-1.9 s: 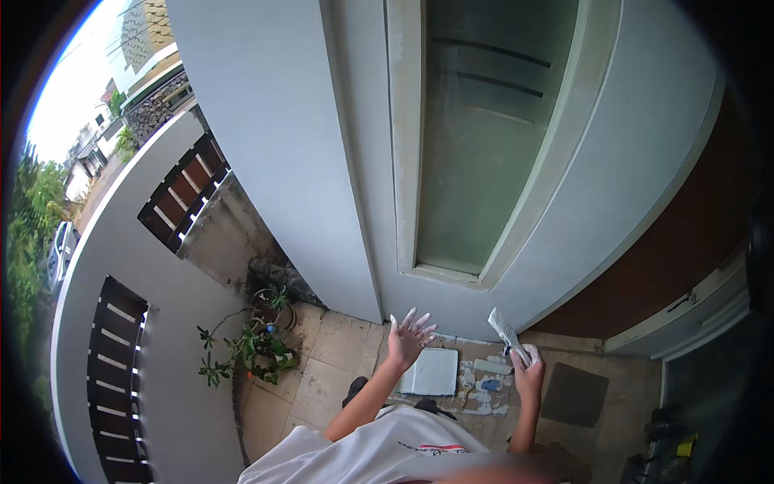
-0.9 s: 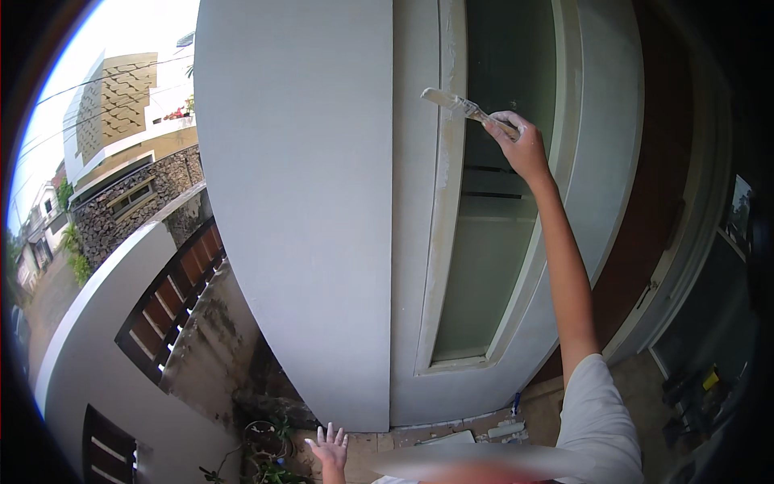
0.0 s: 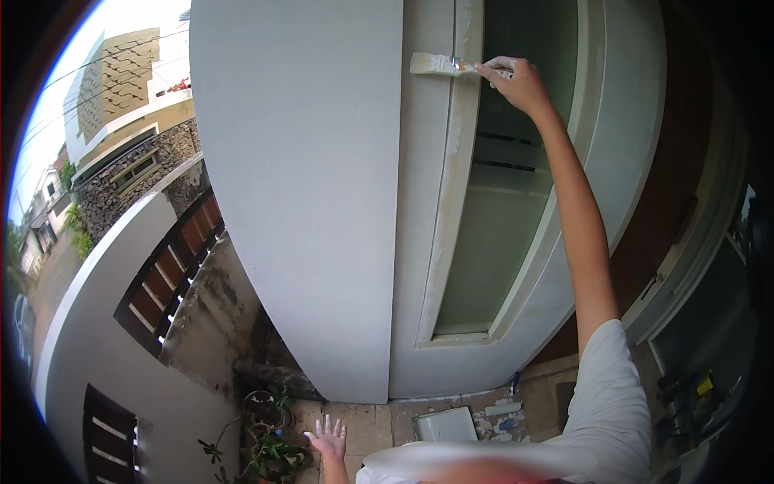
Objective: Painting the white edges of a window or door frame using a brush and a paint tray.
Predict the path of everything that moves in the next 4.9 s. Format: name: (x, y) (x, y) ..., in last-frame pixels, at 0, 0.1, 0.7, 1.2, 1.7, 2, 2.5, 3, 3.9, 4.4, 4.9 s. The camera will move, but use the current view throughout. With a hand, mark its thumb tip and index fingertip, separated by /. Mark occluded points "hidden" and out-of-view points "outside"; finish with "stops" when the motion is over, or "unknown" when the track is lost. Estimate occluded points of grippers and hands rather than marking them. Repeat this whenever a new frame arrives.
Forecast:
paint-covered flat paintbrush: (457, 67) (451, 73) (440, 75) (475, 71) (487, 52) (449, 53) (472, 50) (485, 73) (468, 113) (457, 123) (446, 123)
right hand: (479, 69)/(487, 71) (475, 74)/(484, 75) (464, 77)/(472, 76) (489, 73)/(497, 74) (507, 61)/(513, 61) (470, 54)/(480, 54) (493, 56)/(503, 57) (507, 78)/(514, 80) (489, 116)/(496, 114) (473, 128)/(484, 128) (465, 129)/(475, 128)

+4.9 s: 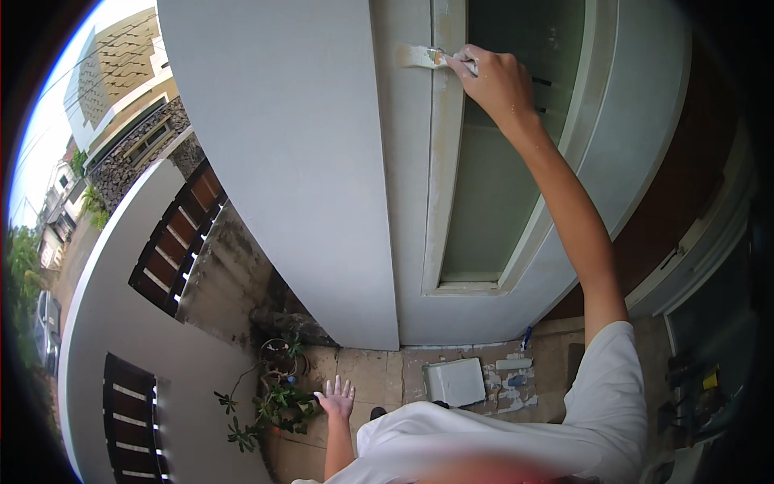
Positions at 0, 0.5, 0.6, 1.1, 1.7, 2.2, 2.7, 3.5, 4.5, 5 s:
paint-covered flat paintbrush: (437, 58) (451, 55) (442, 66) (508, 225) (491, 407) (480, 399) (473, 403) (494, 394) (531, 348) (488, 255)
right hand: (457, 63)/(470, 62) (475, 63)/(486, 62) (463, 70)/(475, 67) (528, 232)/(530, 234) (491, 412)/(497, 412) (478, 402)/(478, 404) (477, 403)/(474, 409) (500, 399)/(494, 402) (533, 363)/(533, 360) (502, 271)/(501, 269)

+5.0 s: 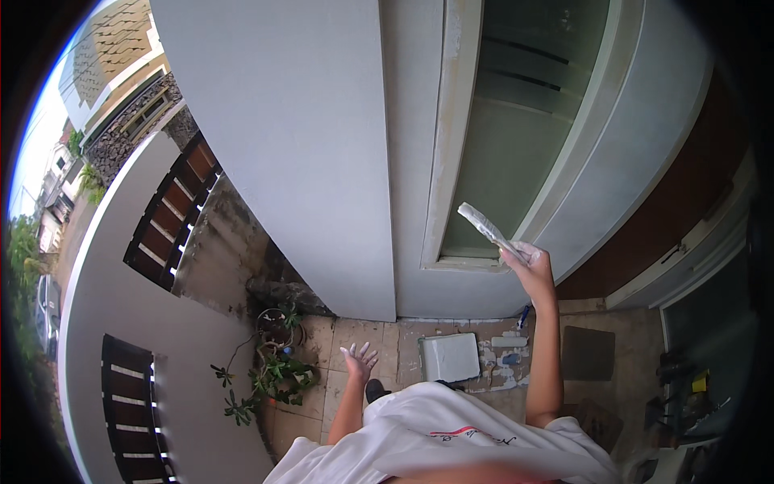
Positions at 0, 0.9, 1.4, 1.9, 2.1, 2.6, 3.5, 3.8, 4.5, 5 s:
paint-covered flat paintbrush: (493, 235) (448, 64) (437, 52) (453, 50) (438, 46) (434, 61) (480, 62) (447, 77) (431, 81) (470, 78)
left hand: (341, 347)/(353, 344) (322, 370)/(335, 365) (320, 369)/(332, 363) (316, 377)/(330, 372) (316, 371)/(329, 366) (317, 377)/(329, 373) (315, 388)/(328, 383) unknown
right hand: (507, 252)/(506, 250) (469, 66)/(475, 82) (458, 56)/(471, 60) (477, 53)/(484, 50) (463, 49)/(470, 46) (461, 64)/(468, 62) (506, 71)/(511, 70) (466, 79)/(473, 78) (453, 85)/(459, 81) (491, 83)/(495, 81)

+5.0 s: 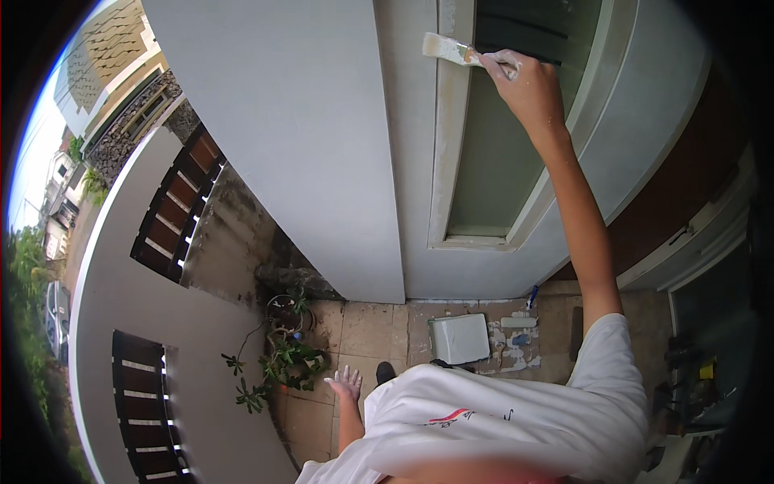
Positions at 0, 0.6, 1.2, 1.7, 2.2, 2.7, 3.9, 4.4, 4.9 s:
paint-covered flat paintbrush: (467, 54) (440, 57) (446, 67) (455, 73) (472, 87) (484, 89) (428, 85) (461, 89) (492, 130)
right hand: (488, 59)/(492, 56) (462, 60)/(467, 61) (463, 72)/(469, 74) (471, 79)/(481, 83) (487, 90)/(498, 97) (500, 94)/(510, 97) (440, 90)/(454, 88) (476, 95)/(488, 98) (513, 143)/(521, 142)

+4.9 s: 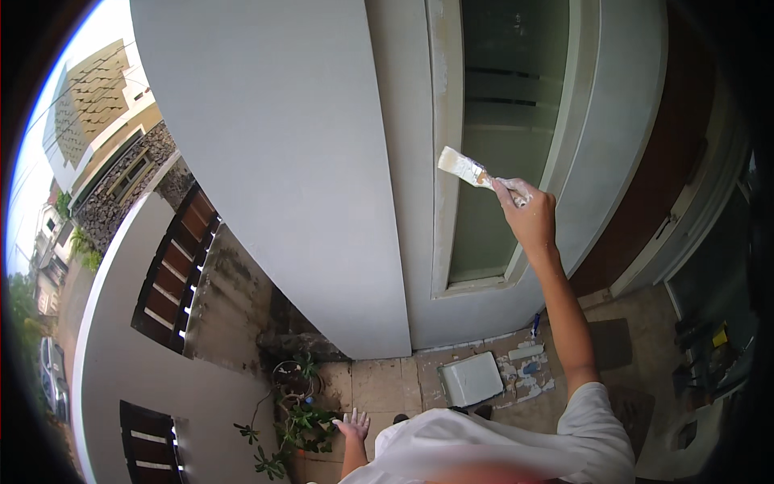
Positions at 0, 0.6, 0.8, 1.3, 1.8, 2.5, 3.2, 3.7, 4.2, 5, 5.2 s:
paint-covered flat paintbrush: (480, 177) (450, 126) (451, 114) (461, 109) (437, 87) (487, 245) (482, 361) (510, 388) (498, 406) (484, 397) (484, 398)
left hand: (331, 420)/(345, 414) (320, 416)/(336, 402) (315, 428)/(328, 414) (318, 411)/(333, 405) (328, 415)/(342, 407) (331, 410)/(346, 403) (368, 355)/(387, 352) (392, 376)/(407, 379) (430, 430)/(437, 436) (433, 431)/(440, 438) (425, 433)/(432, 440)
right hand: (501, 186)/(507, 183) (471, 129)/(478, 127) (469, 118)/(478, 117) (480, 112)/(488, 110) (466, 90)/(471, 87) (501, 252)/(498, 263) (482, 371)/(473, 379) (509, 396)/(506, 401) (499, 408)/(503, 410) (485, 399)/(487, 401) (484, 399)/(486, 404)

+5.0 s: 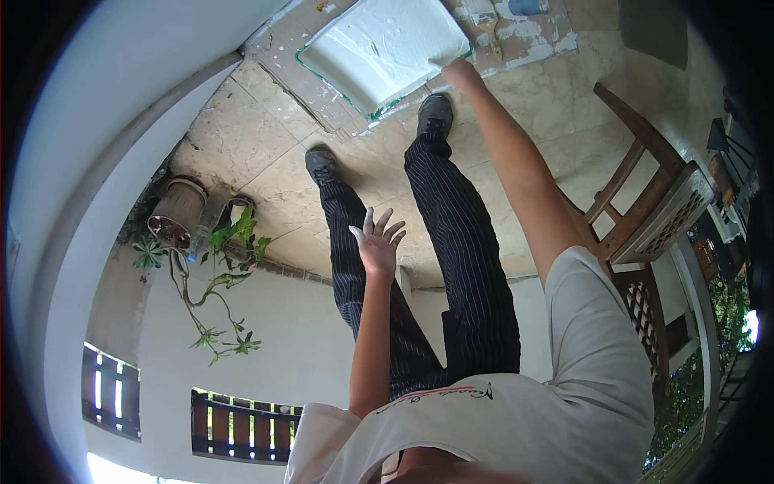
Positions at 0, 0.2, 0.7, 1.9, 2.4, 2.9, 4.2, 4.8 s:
paint-covered flat paintbrush: (440, 64) (440, 65) (436, 93) hidden hidden hidden hidden hidden
left hand: (350, 225)/(373, 209) (339, 232)/(361, 214) (314, 233)/(338, 206) (219, 366)/(211, 336) (252, 370)/(240, 342) (230, 368)/(215, 341) (228, 356)/(214, 329) (235, 356)/(221, 330)
right hand: (443, 70)/(447, 69) (440, 71)/(447, 75) (455, 105)/(441, 114) unknown

